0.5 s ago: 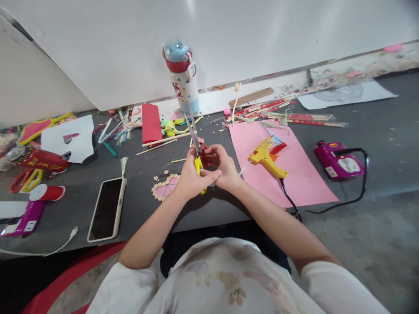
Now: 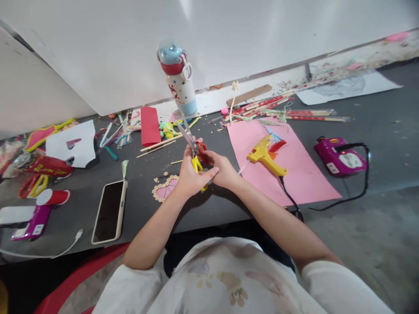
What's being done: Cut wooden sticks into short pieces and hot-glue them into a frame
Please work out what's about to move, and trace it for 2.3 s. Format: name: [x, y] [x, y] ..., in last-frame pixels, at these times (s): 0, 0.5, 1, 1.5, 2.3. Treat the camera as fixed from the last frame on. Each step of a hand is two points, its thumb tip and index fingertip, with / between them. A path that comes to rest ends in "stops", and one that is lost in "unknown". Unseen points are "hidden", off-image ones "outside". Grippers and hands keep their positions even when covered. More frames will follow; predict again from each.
scissors with yellow and red handles: [195, 151] [197, 153] [195, 157] [200, 163] [200, 159]
long wooden stick: [164, 143] [164, 143] [158, 151] [167, 156] [169, 157]
left hand: [219, 171]/[200, 139] [220, 171]/[203, 140] [169, 145]/[171, 141] [177, 148]/[178, 152] [176, 149]/[180, 151]
right hand: [196, 173]/[198, 156] [199, 173]/[202, 163] [198, 174]/[201, 166] [196, 175]/[203, 160] [195, 173]/[203, 162]

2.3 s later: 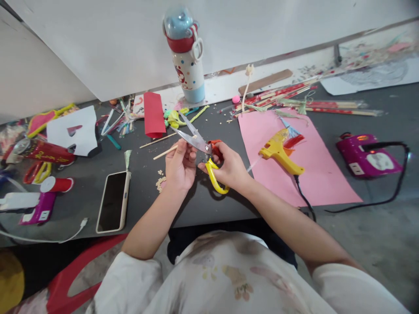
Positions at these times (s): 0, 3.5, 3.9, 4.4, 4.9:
scissors with yellow and red handles: [208, 153] hidden hidden hidden [205, 141]
long wooden stick: [175, 149] [184, 138] stops
left hand: [183, 140]/[186, 143] [253, 157]/[255, 155] [251, 160]/[255, 154] [255, 168]/[254, 165] [209, 160]/[212, 144]

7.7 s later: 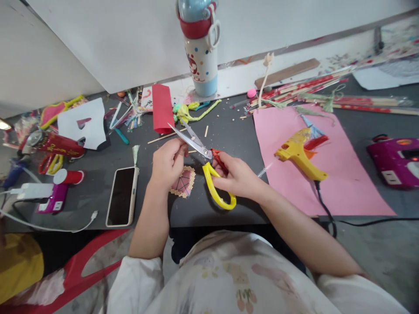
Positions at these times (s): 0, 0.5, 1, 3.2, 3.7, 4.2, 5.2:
scissors with yellow and red handles: [208, 157] [207, 159] [207, 160] hidden [218, 141] [208, 150] [210, 150]
left hand: [185, 146]/[189, 151] [183, 147]/[184, 159] [183, 149]/[184, 162] [269, 168]/[280, 161] [194, 133]/[194, 123] [190, 138]/[194, 141] [193, 142]/[198, 139]

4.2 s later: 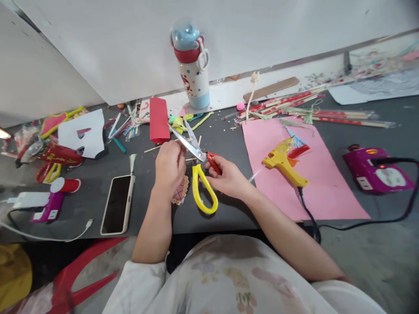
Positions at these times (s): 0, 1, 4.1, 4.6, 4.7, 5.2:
left hand: [183, 149]/[187, 151] [186, 152]/[191, 149] [245, 175]/[247, 171] [241, 189]/[250, 183] [243, 191]/[252, 185] [183, 155]/[190, 147]
right hand: [202, 178]/[206, 170] [199, 187]/[207, 175] unknown

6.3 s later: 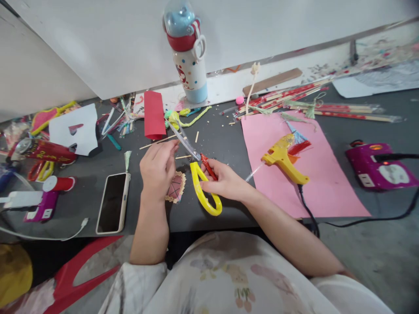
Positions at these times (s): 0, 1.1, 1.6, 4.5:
scissors with yellow and red handles: [196, 159] [196, 159] [195, 161] [200, 136]
left hand: [174, 151]/[181, 142] [172, 151]/[177, 144] [170, 150]/[177, 146] [237, 155]/[226, 166]
right hand: [197, 184]/[204, 175] [197, 185]/[202, 175] [196, 187]/[203, 175] [204, 169]/[210, 167]

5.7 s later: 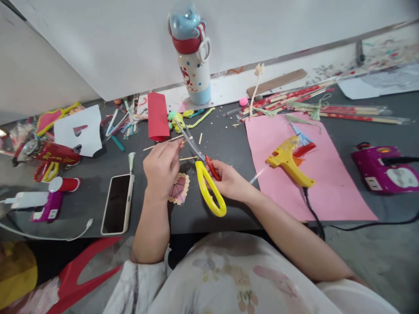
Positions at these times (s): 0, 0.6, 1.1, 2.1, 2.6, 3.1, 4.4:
scissors with yellow and red handles: [201, 158] [201, 158] [201, 158] hidden hidden [200, 146] hidden
left hand: [179, 149]/[184, 141] [180, 149]/[185, 142] [181, 150]/[186, 142] [245, 164]/[244, 165] [242, 160]/[248, 162] [226, 167]/[232, 164] [179, 151]/[184, 146]

